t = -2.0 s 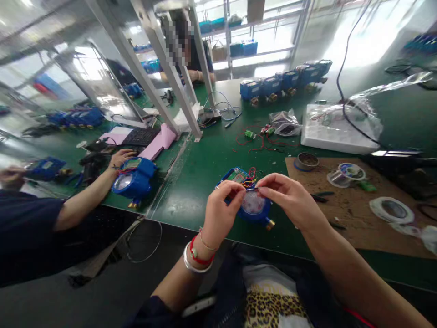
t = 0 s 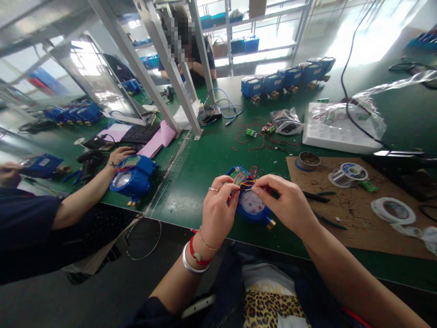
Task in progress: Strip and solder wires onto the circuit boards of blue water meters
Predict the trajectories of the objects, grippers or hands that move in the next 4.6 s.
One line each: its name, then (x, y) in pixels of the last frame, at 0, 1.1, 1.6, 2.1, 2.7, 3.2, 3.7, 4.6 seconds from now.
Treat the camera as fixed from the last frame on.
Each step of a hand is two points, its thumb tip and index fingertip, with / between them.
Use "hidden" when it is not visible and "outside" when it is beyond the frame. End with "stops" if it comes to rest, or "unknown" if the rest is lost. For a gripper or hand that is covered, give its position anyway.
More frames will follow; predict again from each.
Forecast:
round tin of soldering flux: (309, 160) (307, 161) (305, 163) (279, 184) (264, 195) (292, 172) (311, 168) (312, 167)
left hand: (238, 192)/(241, 191) (248, 190)/(250, 192) (247, 189)/(247, 188) (247, 189)/(246, 191) (254, 193)/(254, 197) (249, 190)/(250, 194) (251, 197)/(253, 198) (237, 188)/(240, 191)
right hand: (255, 189)/(254, 192) (299, 164)/(326, 150) (298, 167)/(317, 151) (280, 201)/(280, 169) (268, 209)/(265, 180) (288, 186)/(304, 152) (304, 171)/(314, 153) (255, 186)/(252, 188)

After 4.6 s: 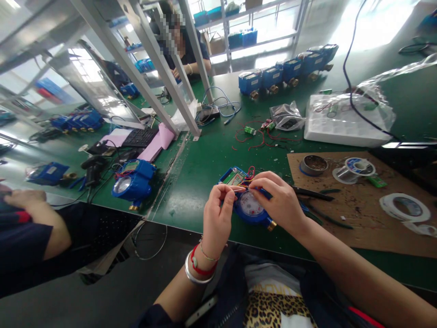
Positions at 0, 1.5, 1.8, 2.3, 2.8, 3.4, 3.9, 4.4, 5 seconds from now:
black soldering iron: (423, 147) (423, 147) (423, 147) (423, 147) (423, 147) outside hidden hidden outside
left hand: (233, 191)/(236, 194) (235, 193)/(237, 195) (239, 190)/(240, 191) (245, 190)/(244, 191) (248, 189)/(243, 189) (247, 188)/(240, 188) stops
right hand: (252, 188)/(249, 190) (256, 191)/(248, 180) (264, 195)/(259, 178) (286, 195)/(283, 178) outside outside outside unknown

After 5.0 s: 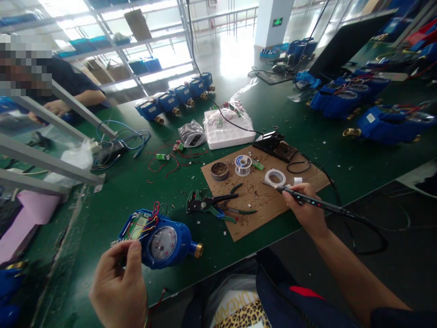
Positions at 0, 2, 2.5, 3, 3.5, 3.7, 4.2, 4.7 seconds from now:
blue water meter with open circuit board: (158, 240) (148, 248) (150, 245) stops
black soldering iron: (311, 201) (182, 233) (189, 225) (191, 224) (190, 225) (191, 225) (193, 223) (194, 222)
left hand: (140, 243)/(134, 243) (133, 248)/(138, 253) stops
right hand: (283, 194)/(291, 191) (194, 224)/(198, 212) (192, 225)/(193, 217) (189, 228)/(190, 220) (188, 229)/(189, 221) (189, 229)/(190, 221) (194, 226)/(194, 216) (195, 224)/(197, 213)

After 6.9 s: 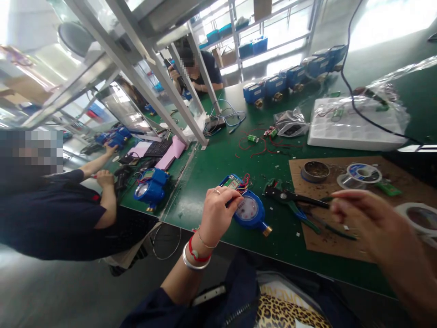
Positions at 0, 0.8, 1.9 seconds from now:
blue water meter with open circuit board: (244, 203) (246, 199) (198, 206)
left hand: (241, 198)/(241, 199) (239, 200)/(239, 203) (203, 208)/(200, 195)

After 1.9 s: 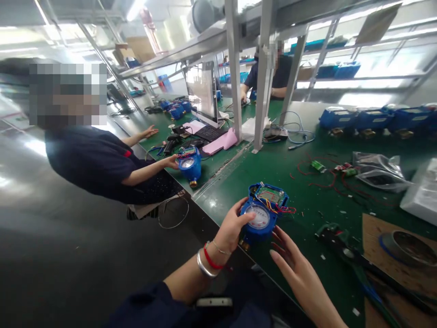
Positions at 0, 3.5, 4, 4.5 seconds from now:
blue water meter with open circuit board: (262, 211) hidden (200, 160) (200, 160)

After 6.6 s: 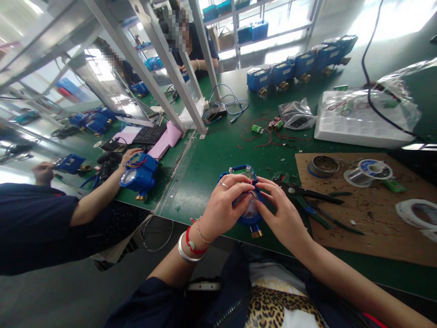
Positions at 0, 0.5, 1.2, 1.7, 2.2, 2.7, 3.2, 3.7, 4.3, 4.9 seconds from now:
blue water meter with open circuit board: (246, 195) (246, 195) (245, 197) (244, 196) (244, 197) (244, 197) (244, 196) (243, 196) (235, 194) (233, 193)
left hand: (250, 196)/(257, 190) (244, 196)/(253, 187) (243, 191)/(248, 190) (243, 189)/(247, 190) (238, 188)/(244, 182) (240, 189)/(253, 189) (238, 194)/(247, 195) (238, 204)/(225, 185) (228, 200)/(224, 177) (237, 206)/(236, 194)
right hand: (257, 201)/(254, 186) (254, 201)/(253, 196) (258, 184)/(247, 183) (255, 181)/(251, 183) (260, 177)/(257, 177) (261, 177)/(257, 176) (265, 188)/(259, 187) (260, 174)/(249, 169) (253, 188)/(251, 171) (252, 188)/(251, 171)

